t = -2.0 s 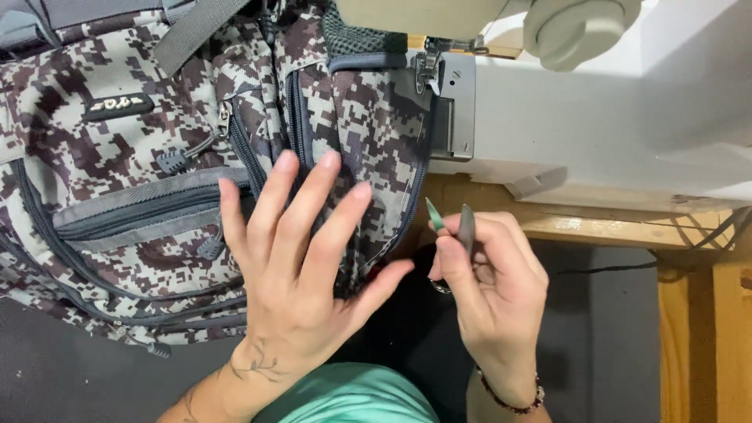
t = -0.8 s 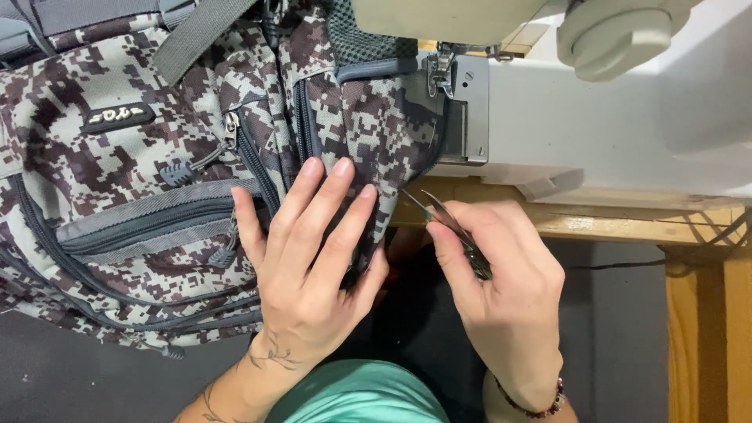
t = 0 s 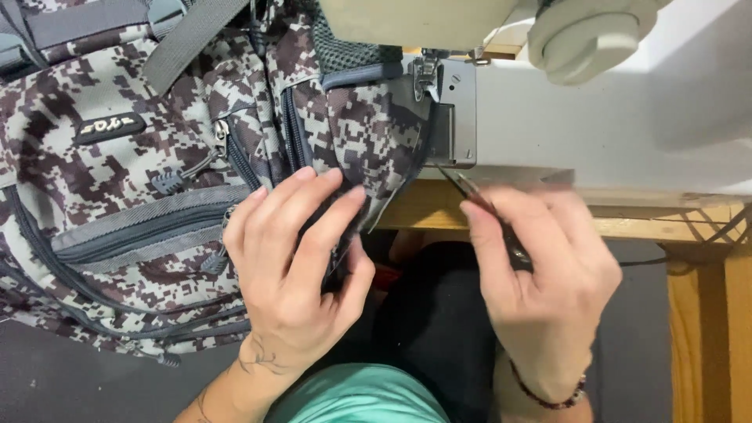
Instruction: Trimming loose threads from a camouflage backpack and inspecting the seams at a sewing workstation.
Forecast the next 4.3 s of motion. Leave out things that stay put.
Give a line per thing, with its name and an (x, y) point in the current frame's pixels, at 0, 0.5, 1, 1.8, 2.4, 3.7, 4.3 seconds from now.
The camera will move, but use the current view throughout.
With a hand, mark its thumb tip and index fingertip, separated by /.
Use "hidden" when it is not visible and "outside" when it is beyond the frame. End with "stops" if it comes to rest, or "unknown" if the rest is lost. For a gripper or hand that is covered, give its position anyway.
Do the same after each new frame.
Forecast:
camouflage backpack: (194, 176) (175, 153) (161, 142) (156, 139) (160, 140) (149, 126) (157, 124)
silver metal scissors: (499, 226) (553, 208) (561, 216) (522, 193) (495, 189) (514, 181) (503, 219)
left hand: (348, 230)/(361, 197) (353, 230)/(374, 187) (385, 219)/(393, 163) (378, 224)/(383, 162) (375, 225)/(389, 162) (402, 199)/(392, 206) (410, 213)/(397, 213)
right hand: (478, 197)/(479, 194) (477, 177)/(472, 161) (499, 165)/(465, 162) (469, 174)/(470, 155) (467, 170)/(474, 134) (511, 173)/(492, 142) (494, 202)/(490, 168)

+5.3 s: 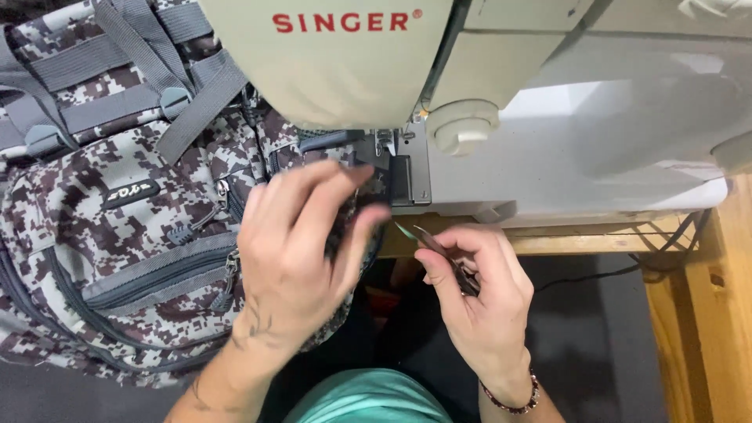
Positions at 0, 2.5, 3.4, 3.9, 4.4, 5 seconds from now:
camouflage backpack: (174, 197) (72, 228) (11, 193) stops
silver metal scissors: (449, 261) (620, 300) (334, 277) (268, 221) (297, 230) (339, 252)
left hand: (386, 207)/(359, 172) (287, 291)/(230, 186) (278, 209)/(286, 203) (239, 204)/(252, 197) (249, 196)/(272, 208) (270, 187)/(274, 189)
right hand: (428, 252)/(438, 247) (687, 277)/(669, 244) (325, 316)/(331, 270) (275, 265)/(302, 244) (332, 267)/(343, 265) (330, 306)/(376, 318)

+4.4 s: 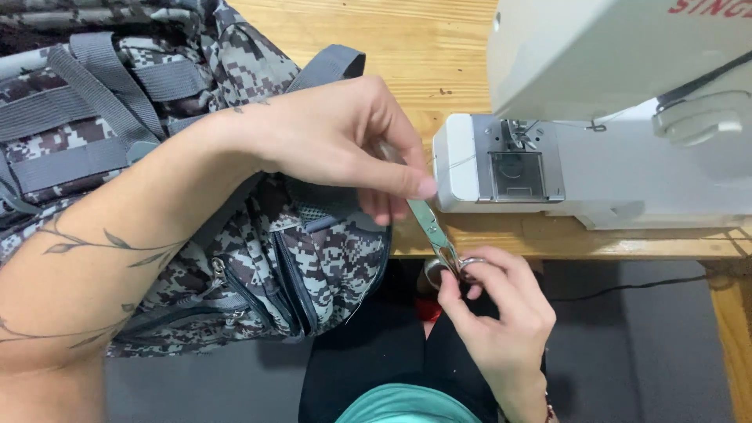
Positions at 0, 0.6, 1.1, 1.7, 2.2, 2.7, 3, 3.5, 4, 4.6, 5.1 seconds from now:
camouflage backpack: (170, 188) (170, 188) (170, 188) (170, 188) (170, 188) (170, 188) (170, 188) (170, 188) (187, 183) (184, 190) (185, 192)
silver metal scissors: (434, 233) (439, 257) (415, 234) (459, 270) (430, 259) (417, 236) (408, 227) (450, 234) (448, 246) (453, 259) (451, 259)
left hand: (432, 196)/(429, 210) (422, 189)/(419, 192) (425, 189)/(420, 192) (395, 185)/(406, 173) (367, 169)/(375, 155) (379, 175)/(389, 159) (375, 175)/(391, 161) (391, 124)/(397, 117) (353, 219)/(381, 189) (355, 204)/(388, 203) (350, 207)/(393, 196)
right hand: (445, 271)/(462, 269) (432, 311)/(484, 323) (404, 281)/(469, 299) (471, 328)/(496, 334) (441, 309)/(483, 318) (422, 284)/(472, 292) (409, 273)/(462, 285) (463, 280)/(492, 313) (450, 288)/(488, 314) (452, 296)/(502, 293) (450, 289)/(498, 287)

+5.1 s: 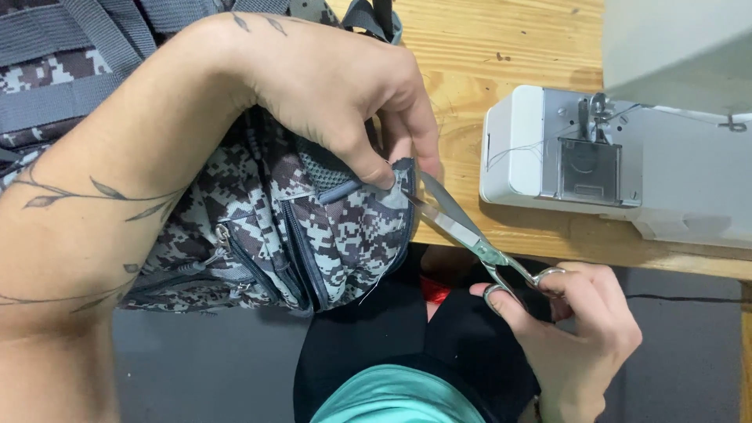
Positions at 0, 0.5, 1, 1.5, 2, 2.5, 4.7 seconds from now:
camouflage backpack: (188, 153) (189, 155) (185, 155) (191, 154) (178, 159) (160, 216) hidden
silver metal scissors: (484, 249) (476, 247) (483, 244) (512, 246) (471, 269) (431, 264) outside
left hand: (384, 185)/(435, 175) (384, 192)/(417, 191) (396, 168)/(415, 175) (404, 139)/(394, 141) (457, 100)/(440, 96) (281, 150)/(255, 66) (343, 142)/(354, 112)
right hand: (479, 282)/(536, 287) (466, 282)/(519, 289) (487, 257)/(529, 284) (496, 272)/(531, 291) (432, 322)/(446, 312) (327, 304)/(384, 265) outside

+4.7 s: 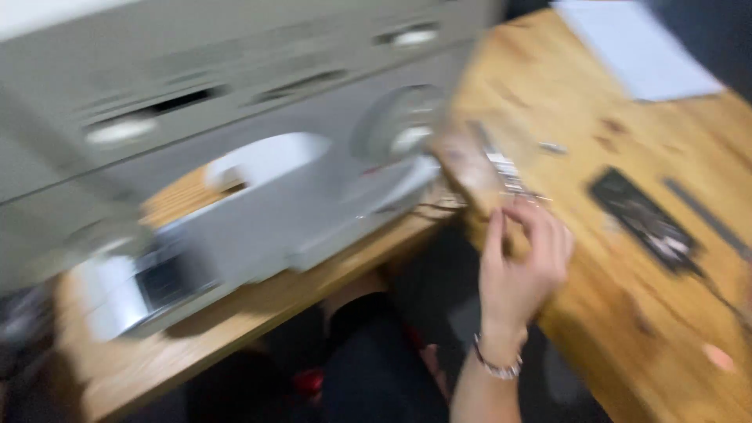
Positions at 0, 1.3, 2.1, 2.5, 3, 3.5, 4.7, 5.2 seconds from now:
silver metal scissors: (505, 170) (485, 184) (485, 184) (485, 184) hidden hidden hidden hidden
left hand: (55, 351)/(48, 322) (139, 278)/(127, 241) (117, 182)/(96, 147) (12, 231)/outside outside outside unknown
right hand: (497, 210)/(503, 215) outside (290, 384)/(299, 381) (252, 421)/(261, 419) outside outside outside outside

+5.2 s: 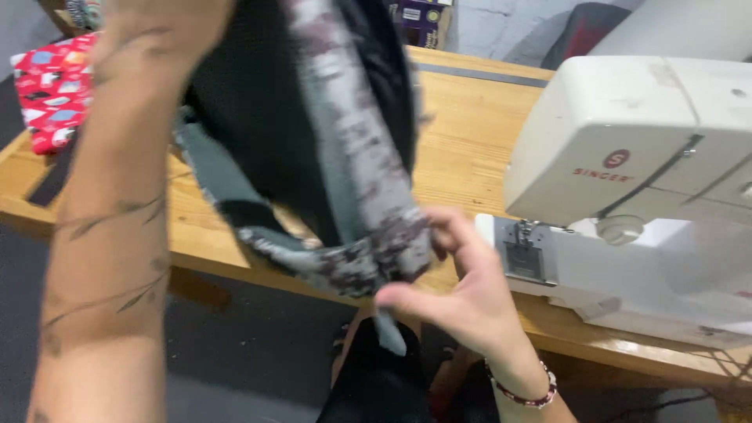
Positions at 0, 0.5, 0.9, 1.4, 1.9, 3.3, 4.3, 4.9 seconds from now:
camouflage backpack: (305, 129) (219, 229) (280, 204) (292, 193) (281, 200) (297, 236) (337, 245) (332, 247)
right hand: (377, 294)/(410, 219) (382, 330)/(387, 343) (378, 380)/(371, 364) (409, 285)/(424, 266) (423, 280)/(427, 268) (440, 258)/(439, 244) (496, 313)/(500, 290) (465, 318)/(473, 318)

